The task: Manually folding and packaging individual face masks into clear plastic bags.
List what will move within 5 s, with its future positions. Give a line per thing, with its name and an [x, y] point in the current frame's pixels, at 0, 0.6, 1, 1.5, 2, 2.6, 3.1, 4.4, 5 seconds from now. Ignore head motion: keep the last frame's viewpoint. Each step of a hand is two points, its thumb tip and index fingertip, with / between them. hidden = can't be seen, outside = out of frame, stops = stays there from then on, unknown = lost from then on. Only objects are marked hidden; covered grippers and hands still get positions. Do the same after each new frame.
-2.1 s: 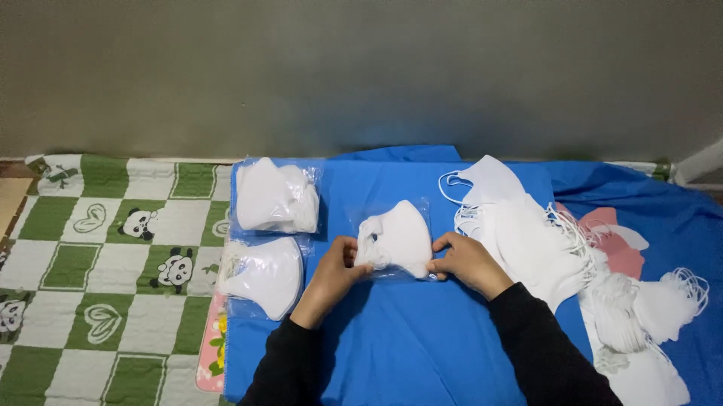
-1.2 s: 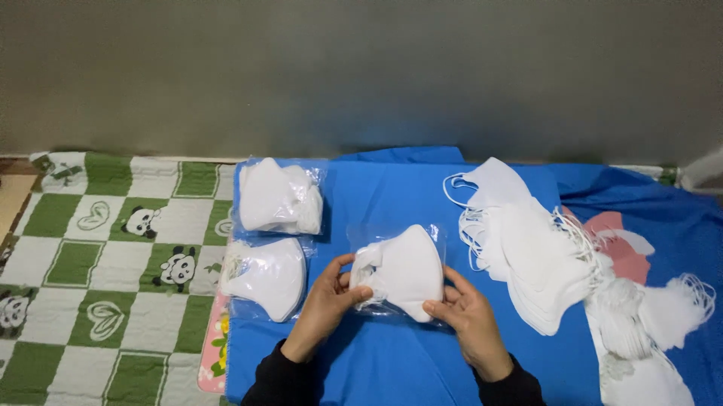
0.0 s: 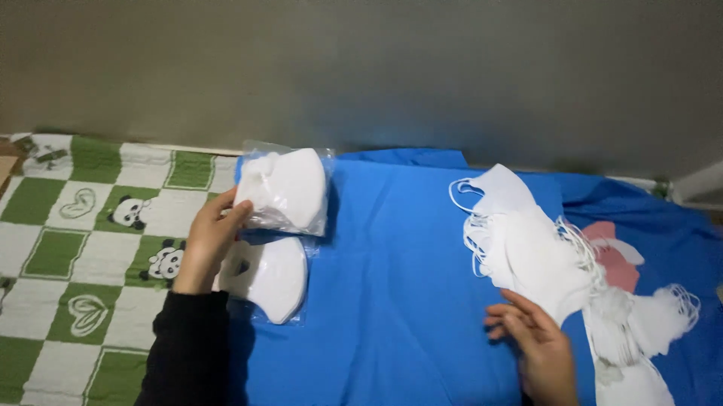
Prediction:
white folded face mask: [540, 268] [540, 268] [540, 268] [548, 263] [459, 270] [420, 263] [424, 253] [424, 253] hidden
white folded face mask: hidden hidden hidden hidden [556, 272] [556, 272] [556, 272] [459, 285] [423, 265]
left hand: [247, 206]/[242, 192] [428, 304]/[430, 271] [425, 289]/[432, 274] [425, 289]/[432, 276] [398, 276]/[401, 226] [378, 255]/[379, 246] [389, 261]/[382, 236] [398, 281]/[402, 230] [378, 255]/[380, 242]
right hand: [508, 319]/[503, 295] [538, 289]/[549, 270] [513, 274]/[535, 256] [542, 271]/[541, 262] [499, 296]/[493, 283] [450, 290]/[448, 267] [507, 281]/[537, 257] [506, 307]/[509, 293] [454, 285]/[453, 264]

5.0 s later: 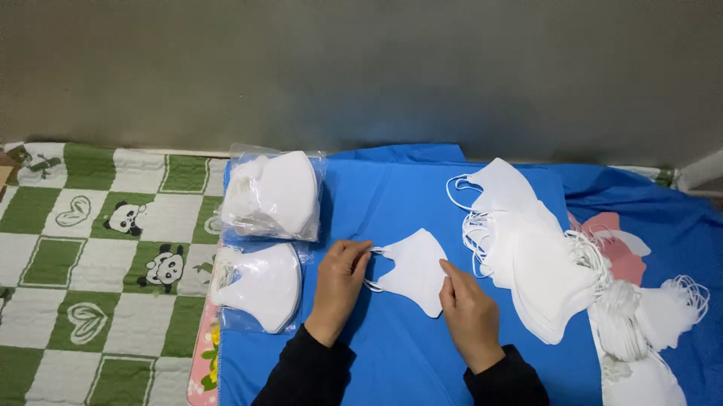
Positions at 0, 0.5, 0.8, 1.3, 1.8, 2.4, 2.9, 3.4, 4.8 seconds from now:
white folded face mask: [551, 276] [551, 276] [551, 276] [551, 276] [551, 262] [548, 262] [569, 281] [431, 293] [418, 272]
left hand: [370, 256]/[371, 244] [365, 258]/[371, 241] [368, 257]/[372, 247] [376, 259]/[370, 237] [374, 260]/[371, 238] [376, 261]/[371, 238] [380, 262]/[373, 239] [379, 298]/[396, 239] [371, 260]/[375, 254]
right hand: [449, 284]/[447, 262] [445, 282]/[441, 258] [445, 281]/[442, 256] [515, 280]/[541, 258] [517, 282]/[537, 261] [515, 276]/[521, 244] [567, 284]/[571, 268] [465, 301]/[470, 270] [521, 294]/[545, 273]

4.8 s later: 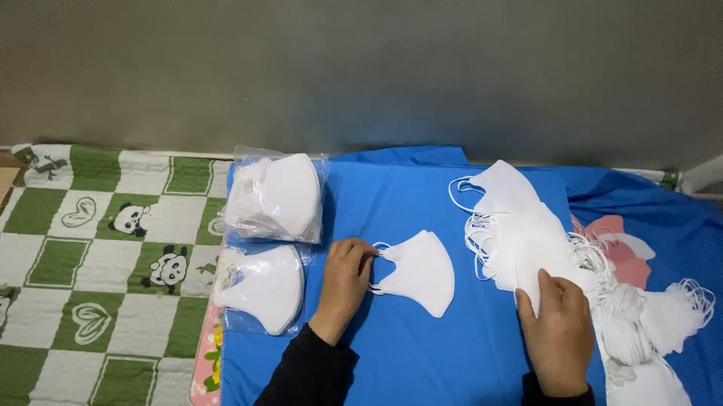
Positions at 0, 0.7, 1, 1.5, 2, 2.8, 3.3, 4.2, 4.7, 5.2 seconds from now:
white folded face mask: [547, 268] [543, 272] [576, 282] [431, 274] [418, 269] [417, 271] [422, 270] [422, 270] [422, 270] hidden
white folded face mask: hidden hidden hidden [554, 281] [554, 281] [554, 281] [554, 281] [549, 268] [566, 275] [435, 270]
left hand: [372, 261]/[376, 255] [378, 263]/[378, 244] [388, 264]/[382, 240] [399, 282]/[393, 236] [372, 262]/[377, 244] [388, 270]/[391, 249] [394, 262]/[397, 247] [393, 266]/[395, 248] [396, 263]/[394, 242] [395, 271]/[386, 230]
right hand: [522, 295]/[545, 274] [552, 297]/[558, 276] [595, 299]/[600, 294] [465, 288]/[460, 273] [447, 279]/[454, 254] [416, 313]/[443, 258] [475, 299]/[498, 262] [537, 287]/[547, 274] [569, 298]/[575, 291] [469, 280]/[470, 259]

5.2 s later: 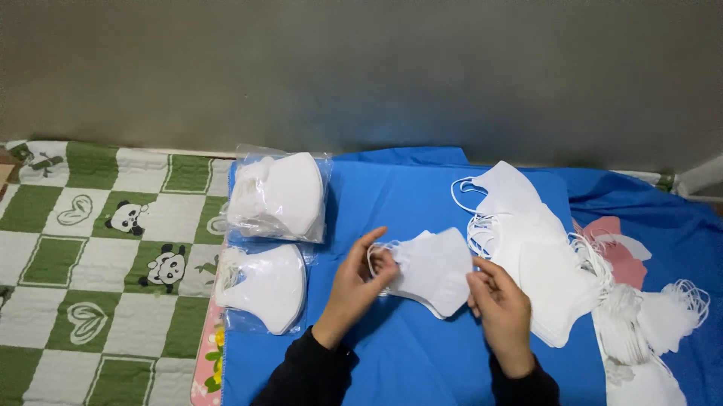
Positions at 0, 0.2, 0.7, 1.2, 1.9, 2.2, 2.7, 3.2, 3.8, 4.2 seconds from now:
white folded face mask: [436, 271] [425, 266] [418, 273] stops
white folded face mask: [557, 284] [557, 284] [557, 284] [557, 284] [551, 274] [549, 274] [548, 273] [550, 270] stops
left hand: [396, 271]/[387, 230] [375, 254]/[378, 238] [377, 268]/[383, 241] [380, 263]/[379, 238] stops
right hand: [470, 281]/[470, 260] [453, 276]/[456, 249] [454, 279]/[450, 254] [522, 292]/[544, 268] [542, 295]/[552, 282] [548, 294]/[553, 290] [542, 295]/[547, 293] [521, 302]/[543, 289] [536, 300]/[540, 296] [544, 301]/[549, 294]

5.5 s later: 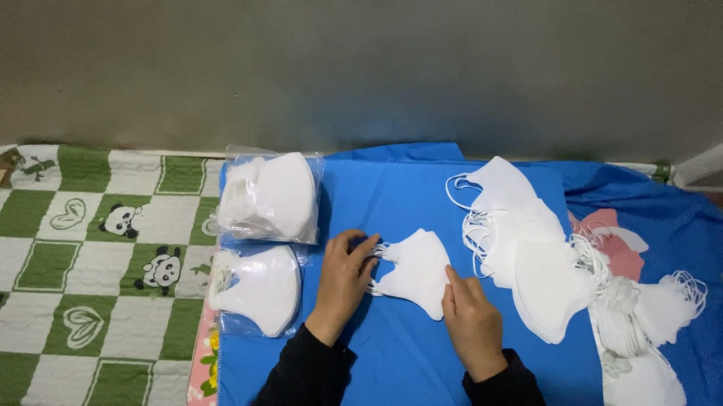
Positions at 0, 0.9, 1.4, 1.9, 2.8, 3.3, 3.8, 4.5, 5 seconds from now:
white folded face mask: [416, 272] [429, 263] [429, 263] [429, 263] [429, 263] hidden hidden hidden hidden
white folded face mask: [552, 283] [552, 283] [552, 283] [560, 270] [434, 284] [414, 276] stops
left hand: [375, 262]/[379, 239] [378, 261]/[378, 246] [380, 264]/[378, 245] [380, 264]/[378, 245] [396, 277]/[384, 213] [376, 257]/[378, 245] [379, 265]/[385, 246] stops
right hand: [451, 290]/[451, 268] [526, 294]/[547, 274] [522, 280]/[546, 264] [540, 297]/[542, 282] [469, 302]/[459, 288] [443, 292]/[448, 258] [465, 291]/[470, 264] [520, 294]/[546, 270] [533, 301]/[526, 262]

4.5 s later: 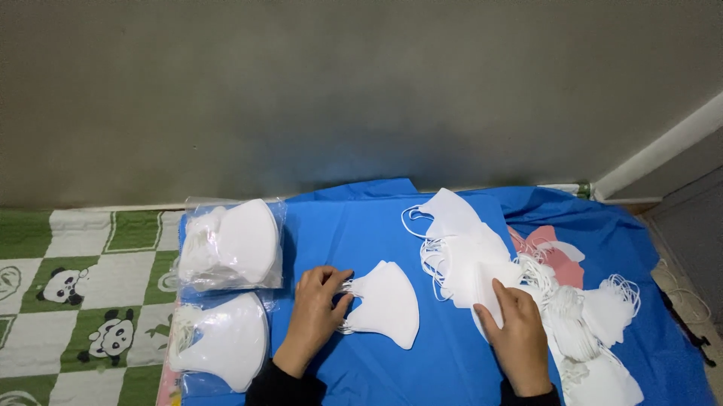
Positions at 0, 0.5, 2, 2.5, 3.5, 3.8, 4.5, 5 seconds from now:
white folded face mask: [505, 290] [505, 290] [505, 290] [505, 290] [501, 295] [502, 295] [537, 292] [394, 323]
left hand: [350, 299]/[350, 274] [350, 302]/[351, 276] [350, 301]/[350, 274] [350, 301]/[350, 274] [350, 301]/[350, 271] [350, 301]/[350, 271] [351, 302]/[352, 270] [341, 315]/[360, 264]
right hand: [478, 310]/[497, 285] [490, 315]/[479, 280] [493, 299]/[490, 276] [498, 300]/[496, 282] [493, 318]/[497, 310] [486, 323]/[493, 306] [568, 315]/[568, 298] [440, 332]/[439, 320]

